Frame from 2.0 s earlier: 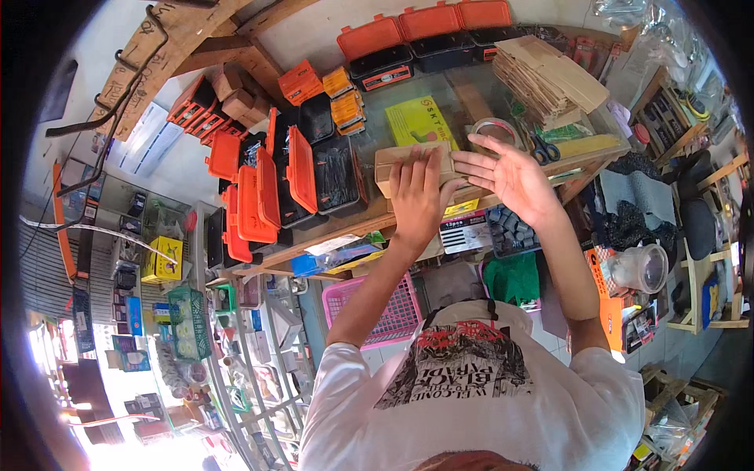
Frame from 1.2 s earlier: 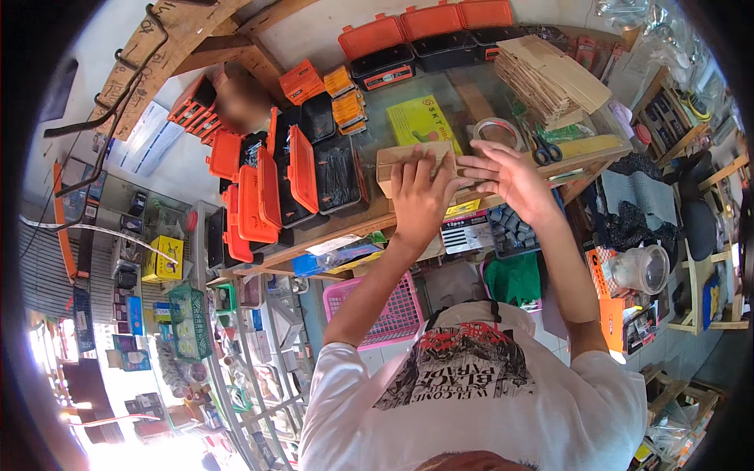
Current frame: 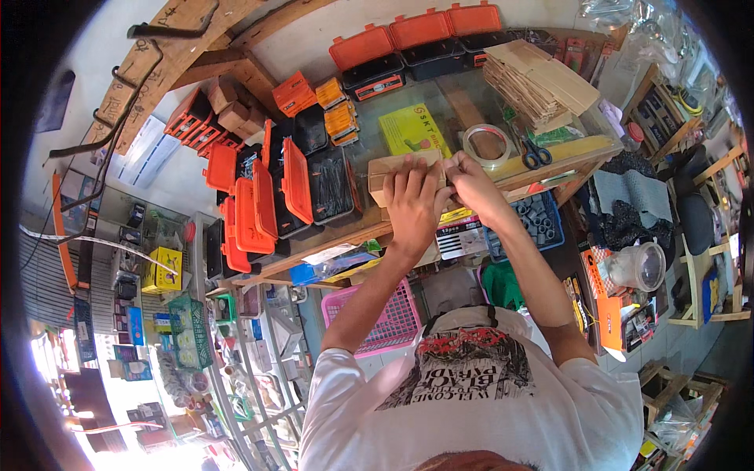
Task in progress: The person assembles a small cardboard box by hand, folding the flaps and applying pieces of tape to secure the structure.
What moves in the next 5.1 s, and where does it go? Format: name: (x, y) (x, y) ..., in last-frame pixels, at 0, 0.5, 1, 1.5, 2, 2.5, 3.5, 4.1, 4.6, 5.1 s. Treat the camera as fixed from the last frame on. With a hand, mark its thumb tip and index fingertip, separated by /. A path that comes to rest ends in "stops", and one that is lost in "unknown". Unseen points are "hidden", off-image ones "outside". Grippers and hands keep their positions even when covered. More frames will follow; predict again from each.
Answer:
small brown cardboard box: (406, 177) (406, 175) (407, 176) (422, 173) (423, 172) (453, 146) (477, 179) (441, 164) (426, 178) (422, 205)
left hand: (449, 189)/(438, 162) (453, 191)/(427, 158) (450, 188)/(430, 155) (444, 185)/(422, 141) (427, 187)/(434, 137) (462, 183)/(435, 114) (504, 289)/(413, 132) (400, 198)/(388, 123) (399, 189)/(378, 134) (392, 194)/(381, 153)
right hand: (444, 162)/(442, 171) (450, 154)/(461, 167) (441, 162)/(444, 159) (471, 141)/(471, 164) (483, 177)/(485, 186) (456, 228)/(480, 145) (495, 236)/(495, 143) (525, 154)/(531, 119) (441, 185)/(437, 141) (423, 197)/(429, 141)

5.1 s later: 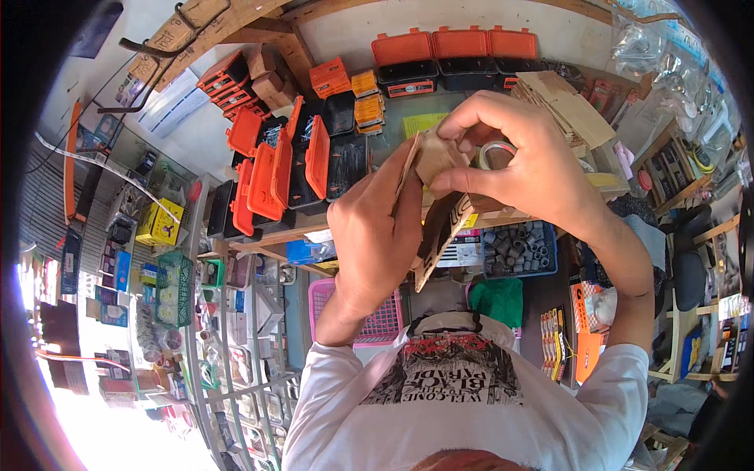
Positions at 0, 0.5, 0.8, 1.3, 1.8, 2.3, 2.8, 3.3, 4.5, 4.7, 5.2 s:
small brown cardboard box: (438, 194) (434, 174) (414, 164) (458, 182) (456, 225) (438, 242) (415, 238) (428, 236) (430, 183) (427, 180) (431, 174)
left hand: (412, 181)/(410, 141) (403, 175)/(397, 140) (375, 161)/(377, 138) (416, 200)/(414, 134) (447, 239)/(443, 181) (434, 264)/(430, 200) (416, 245)/(409, 208) (425, 216)/(425, 208) (436, 174)/(423, 147) (433, 176)/(413, 144) (436, 188)/(403, 141)
right hand: (442, 186)/(457, 138) (445, 157)/(449, 144) (460, 141)/(464, 131) (449, 200)/(473, 110) (467, 223)/(458, 158) (456, 251)/(450, 177) (420, 238)/(418, 201) (431, 211)/(439, 209) (465, 156)/(468, 139) (439, 180)/(442, 151) (453, 187)/(457, 149)

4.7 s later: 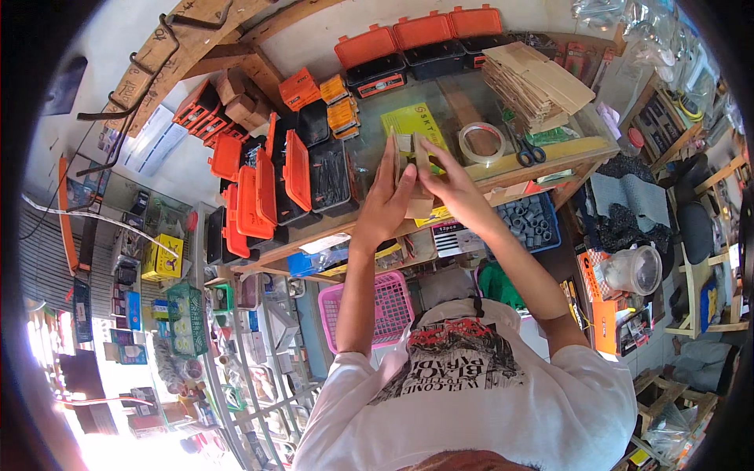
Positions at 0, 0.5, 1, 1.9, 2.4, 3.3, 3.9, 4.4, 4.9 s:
small brown cardboard box: (411, 174) (413, 167) (436, 191) (471, 217) (382, 142) (392, 139) stops
roll of clear tape: (482, 142) (482, 142) (482, 142) (482, 142) (482, 142) (503, 217) (513, 206) (544, 240) (547, 238)
left hand: (414, 169)/(391, 141) (418, 182)/(379, 140) (429, 217)/(384, 156) (466, 249)/(426, 188) (398, 134)/(377, 101) (500, 231)/(480, 151) (523, 249)/(526, 197) (518, 281)/(530, 272) (537, 285)/(531, 271)
right hand: (421, 172)/(421, 143) (433, 177)/(431, 138) (456, 232)/(475, 180) (453, 267)/(441, 237) (499, 168)/(499, 149) (511, 222)/(512, 218) (523, 222)/(520, 218) (563, 214)/(544, 184) (558, 217)/(548, 193)

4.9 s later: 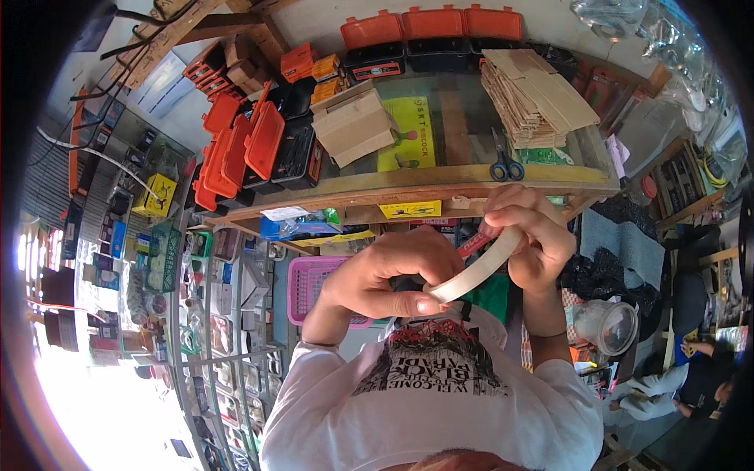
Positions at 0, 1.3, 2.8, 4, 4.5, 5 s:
roll of clear tape: (474, 264) (437, 276) (443, 273) (428, 275) (418, 301) (423, 304)
left hand: (438, 312)/(442, 295) (422, 294)/(394, 285) (425, 288)/(423, 281) (430, 328)/(379, 282) (423, 354)/(364, 300) (423, 352)/(370, 304)
right hand: (488, 242)/(484, 211) (447, 286)/(443, 256) (447, 283)/(443, 253) (437, 287)/(443, 262) (424, 315)/(430, 302) (420, 329)/(445, 306)

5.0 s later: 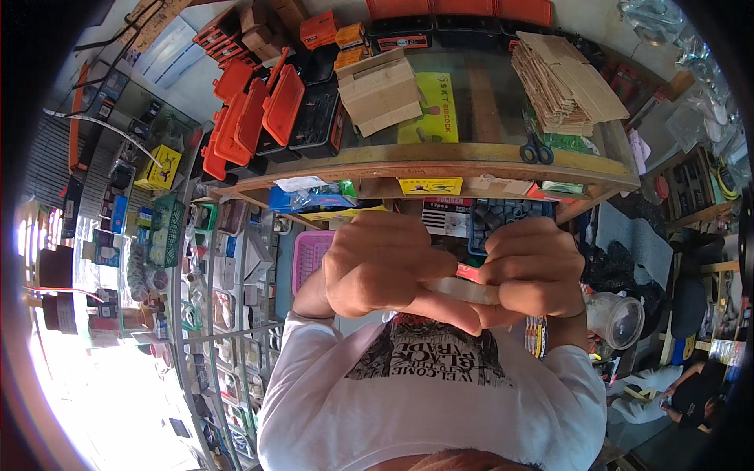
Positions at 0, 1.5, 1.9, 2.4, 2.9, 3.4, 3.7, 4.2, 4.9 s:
roll of clear tape: (459, 284) (450, 273) (451, 255) (460, 231) (486, 172) (490, 171) (484, 135) (485, 102) (488, 116)
left hand: (461, 334)/(413, 282) (461, 321)/(401, 266) (459, 296)/(387, 244) (453, 243)/(392, 199) (464, 143)/(463, 129) (495, 133)/(492, 127) (495, 118)/(490, 107) (497, 99)/(488, 61) (498, 76)/(495, 67)
right hand: (459, 310)/(488, 286) (481, 303)/(478, 275) (476, 266)/(482, 252) (471, 219)/(482, 205) (508, 110)/(503, 114) (502, 108)/(501, 112) (502, 89)/(507, 89) (501, 73)/(506, 75) (501, 60)/(507, 59)

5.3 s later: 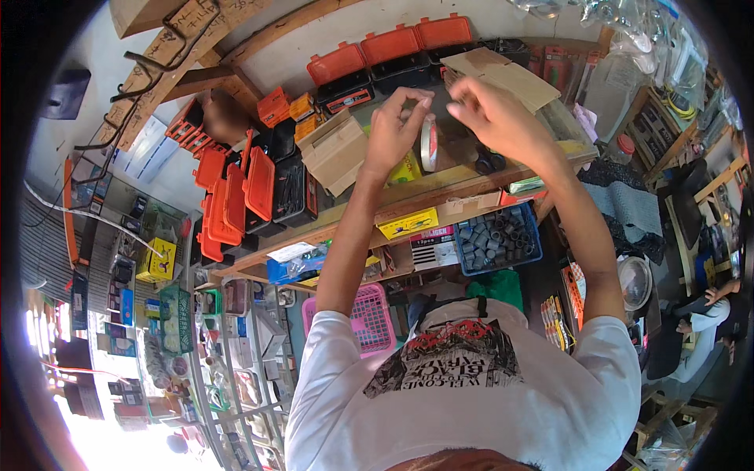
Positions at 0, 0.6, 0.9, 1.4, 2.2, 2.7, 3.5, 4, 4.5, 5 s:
roll of clear tape: (429, 142) (429, 132) (421, 134) (417, 133) (438, 150) (435, 152) (436, 144) (445, 130) (438, 153) (438, 151)
dark-handled scissors: (487, 159) (480, 151) (481, 152) (493, 155) (481, 137) (466, 131) (470, 123) (502, 139) (489, 156) (487, 150)
left hand: (428, 103)/(425, 101) (419, 100)/(416, 97) (409, 103)/(402, 99) (409, 101)/(404, 98) (436, 132)/(435, 126) (429, 126)/(428, 120) (444, 150)/(418, 94) (465, 149)/(433, 82) (453, 176)/(457, 103) (424, 186)/(424, 119)
right hand: (457, 112)/(466, 105) (479, 155)/(482, 144) (489, 162)/(486, 146) (510, 161)/(496, 144) (510, 160)/(490, 123) (489, 147)/(472, 118) (492, 129)/(477, 110) (511, 155)/(509, 126) (499, 165)/(497, 149) (472, 139)/(464, 117)

